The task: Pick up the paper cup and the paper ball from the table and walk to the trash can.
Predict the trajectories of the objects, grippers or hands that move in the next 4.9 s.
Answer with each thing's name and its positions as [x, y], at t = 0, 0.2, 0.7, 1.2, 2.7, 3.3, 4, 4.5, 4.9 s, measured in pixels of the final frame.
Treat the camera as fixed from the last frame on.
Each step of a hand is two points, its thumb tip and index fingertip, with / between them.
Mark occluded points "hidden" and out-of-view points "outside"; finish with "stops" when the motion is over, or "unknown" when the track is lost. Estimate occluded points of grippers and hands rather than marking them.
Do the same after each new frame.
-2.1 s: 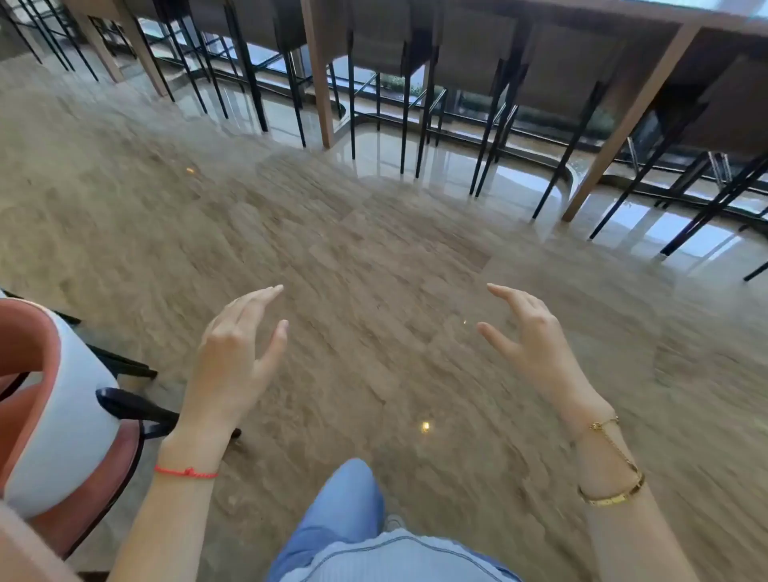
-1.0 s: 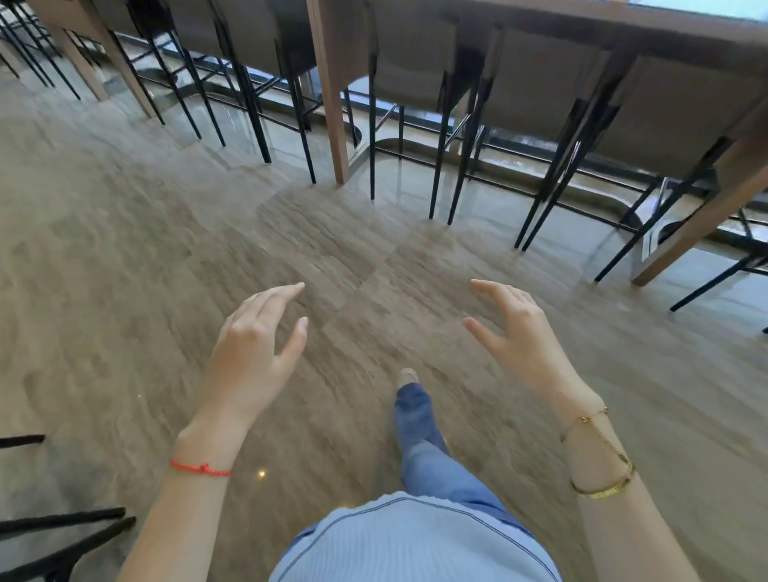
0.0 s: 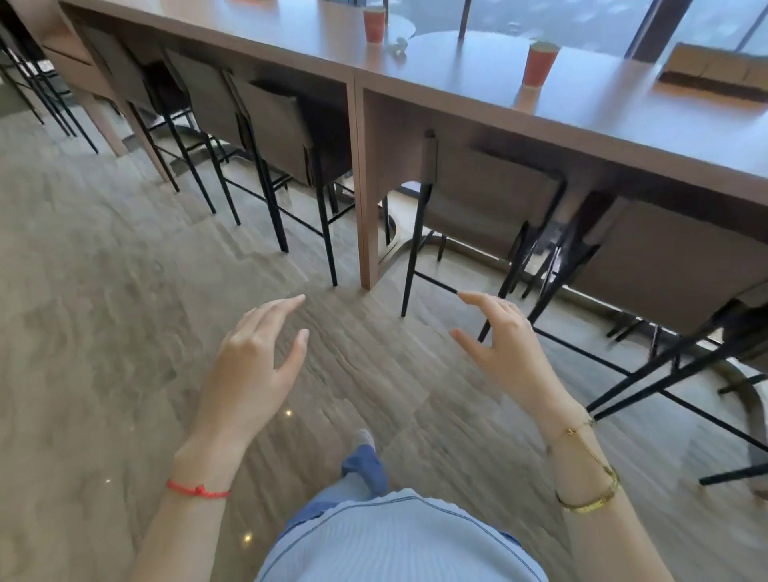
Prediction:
red paper cup: [374, 25] [374, 25] [374, 25] [374, 25] [379, 8] [415, 34] [471, 173] [566, 337] outside
crumpled white paper ball: [398, 47] [398, 47] [398, 47] [398, 47] [408, 38] [439, 79] [442, 247] [472, 422] outside
left hand: [302, 334]/[301, 299] [305, 221]/[306, 195] [338, 111]/[339, 96] [354, 29]/[349, 10] [381, 18]/outside [408, 43]/[415, 17] [445, 175]/[481, 149] [528, 327]/[591, 319] outside
right hand: [452, 329]/[460, 290] [426, 231]/[436, 202] [418, 129]/[426, 111] [415, 42]/[420, 31] [405, 30]/[405, 34] [437, 69]/[435, 71] [444, 237]/[440, 233] [481, 413]/[476, 404] outside

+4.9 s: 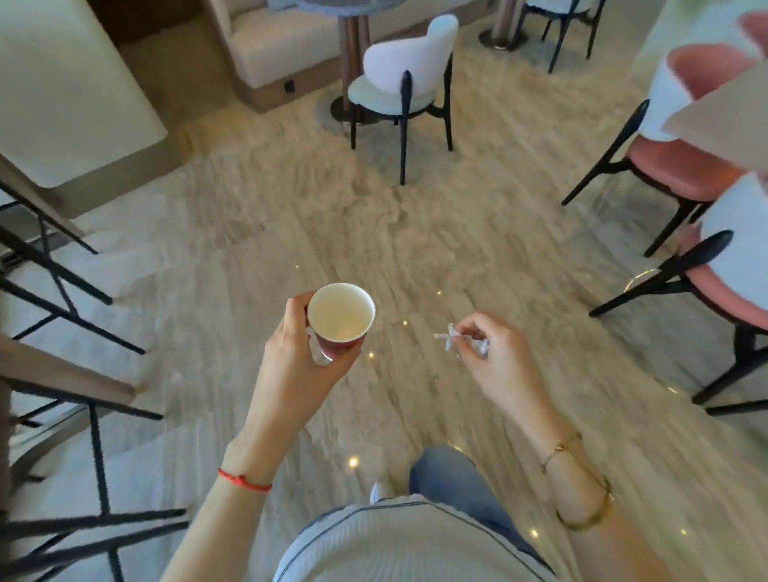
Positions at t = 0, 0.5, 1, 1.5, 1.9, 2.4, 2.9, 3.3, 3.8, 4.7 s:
red paper cup: [340, 319] [441, 139] [483, 48] outside outside outside outside outside outside outside
crumpled white paper ball: [463, 341] [515, 184] [538, 86] [557, 19] [582, 9] outside outside outside outside outside
left hand: [366, 346]/[327, 300] [450, 166]/[432, 134] [488, 71]/[474, 47] [514, 6]/outside outside outside outside outside outside outside
right hand: [456, 336]/[457, 344] [508, 183]/[509, 186] [531, 89]/[533, 87] [553, 21]/[552, 19] [579, 11]/[580, 8] outside outside outside outside outside

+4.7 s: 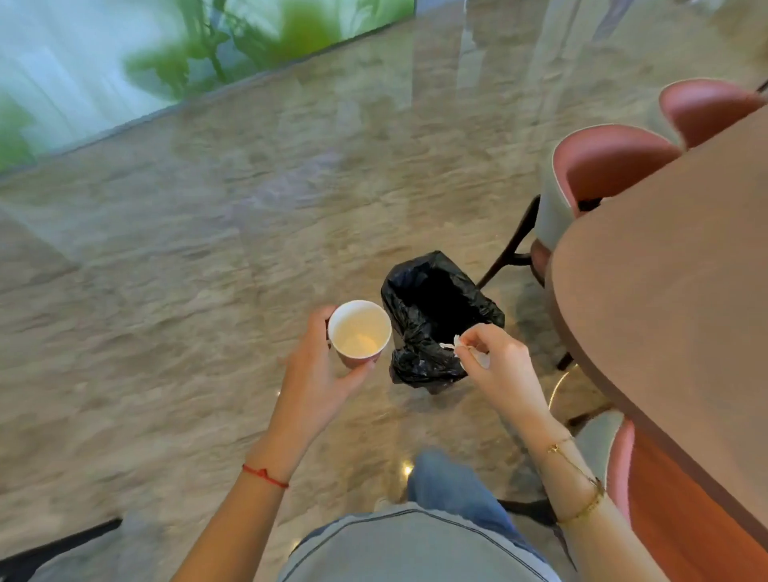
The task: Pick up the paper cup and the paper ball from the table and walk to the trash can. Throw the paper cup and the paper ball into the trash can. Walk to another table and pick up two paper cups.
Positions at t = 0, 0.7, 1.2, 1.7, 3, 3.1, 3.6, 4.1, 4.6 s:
red paper cup: [359, 332] [422, 223] [429, 233] hidden hidden hidden hidden hidden hidden
crumpled white paper ball: [457, 347] [468, 244] [442, 248] hidden hidden hidden hidden hidden hidden
left hand: [377, 363]/[346, 314] [434, 234]/[417, 213] [418, 233]/[417, 216] [404, 213]/[405, 201] [451, 461]/[485, 469] [469, 550]/[508, 567] outside unknown
right hand: [460, 344]/[462, 350] [470, 241]/[471, 248] [467, 241]/[470, 236] [478, 229]/[485, 217] outside outside outside unknown

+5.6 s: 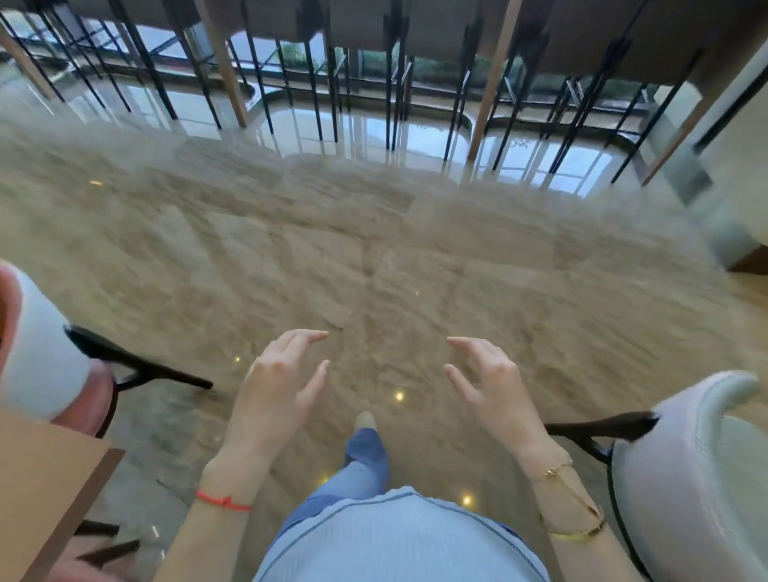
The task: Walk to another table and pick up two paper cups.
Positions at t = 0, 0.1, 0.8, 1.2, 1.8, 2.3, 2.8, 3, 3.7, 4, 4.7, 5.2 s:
left hand: [324, 368]/[326, 340] [324, 303]/[328, 279] [371, 97]/[373, 85] [380, 42]/[380, 31] outside outside outside outside outside outside outside outside
right hand: [448, 369]/[448, 343] [441, 308]/[442, 285] [442, 116]/[444, 108] [437, 52]/[438, 46] outside outside outside outside outside outside outside outside

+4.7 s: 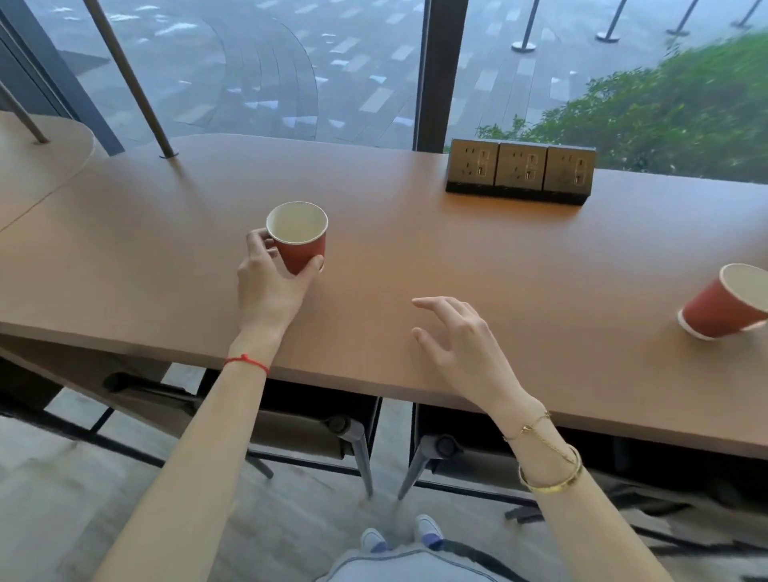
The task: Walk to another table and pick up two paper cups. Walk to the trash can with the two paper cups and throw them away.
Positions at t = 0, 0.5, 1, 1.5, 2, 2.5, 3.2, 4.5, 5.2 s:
red paper cup: [299, 236] [504, 292] [633, 303] [651, 312] [646, 312] [670, 322] outside hidden hidden
red paper cup: [725, 304] [725, 304] [725, 304] [725, 304] [724, 305] [762, 347] outside hidden hidden
small white paper ball: [743, 332] [743, 332] [738, 331] outside hidden hidden hidden hidden hidden
left hand: [319, 259]/[277, 237] [522, 327]/[491, 278] [660, 338]/[623, 289] [683, 345]/[645, 296] [673, 347]/[639, 300] [700, 362]/[665, 309] outside unknown
right hand: [417, 330]/[416, 301] [597, 380]/[601, 347] outside/[767, 333] outside [724, 325]/[767, 261] [762, 365]/outside outside unknown

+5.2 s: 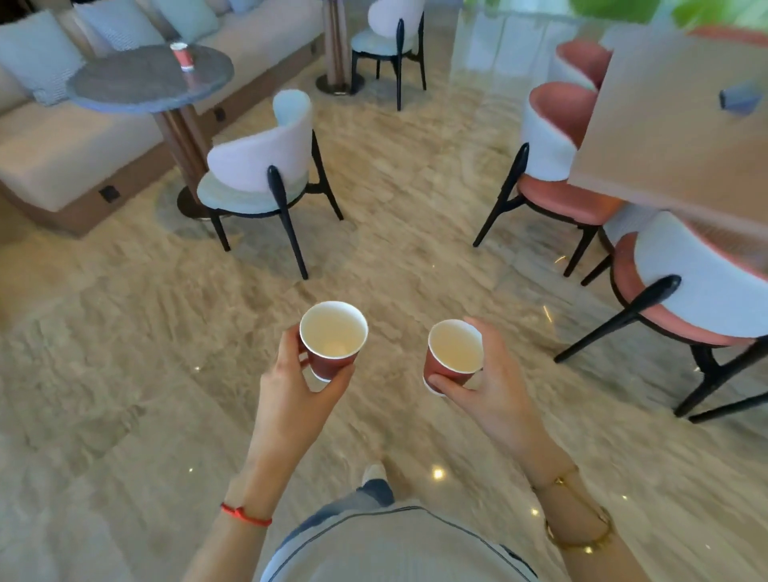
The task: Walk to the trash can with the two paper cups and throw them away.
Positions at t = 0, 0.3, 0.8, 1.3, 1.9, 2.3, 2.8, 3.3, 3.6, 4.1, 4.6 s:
red paper cup: [332, 340] [373, 220] [411, 116] [418, 63] [451, 2] outside outside outside outside outside outside
red paper cup: [452, 355] [467, 252] [479, 137] [472, 78] [490, 27] [519, 1] outside outside outside outside outside
left hand: [354, 371]/[319, 332] [384, 244]/[363, 213] [418, 132]/[402, 111] [426, 75]/[411, 59] [455, 12]/outside outside outside outside outside outside outside
right hand: [430, 380]/[460, 319] [445, 265]/[476, 223] [463, 143]/[486, 118] [460, 82]/[478, 62] [479, 29]/[497, 15] [510, 4]/outside outside outside outside outside outside

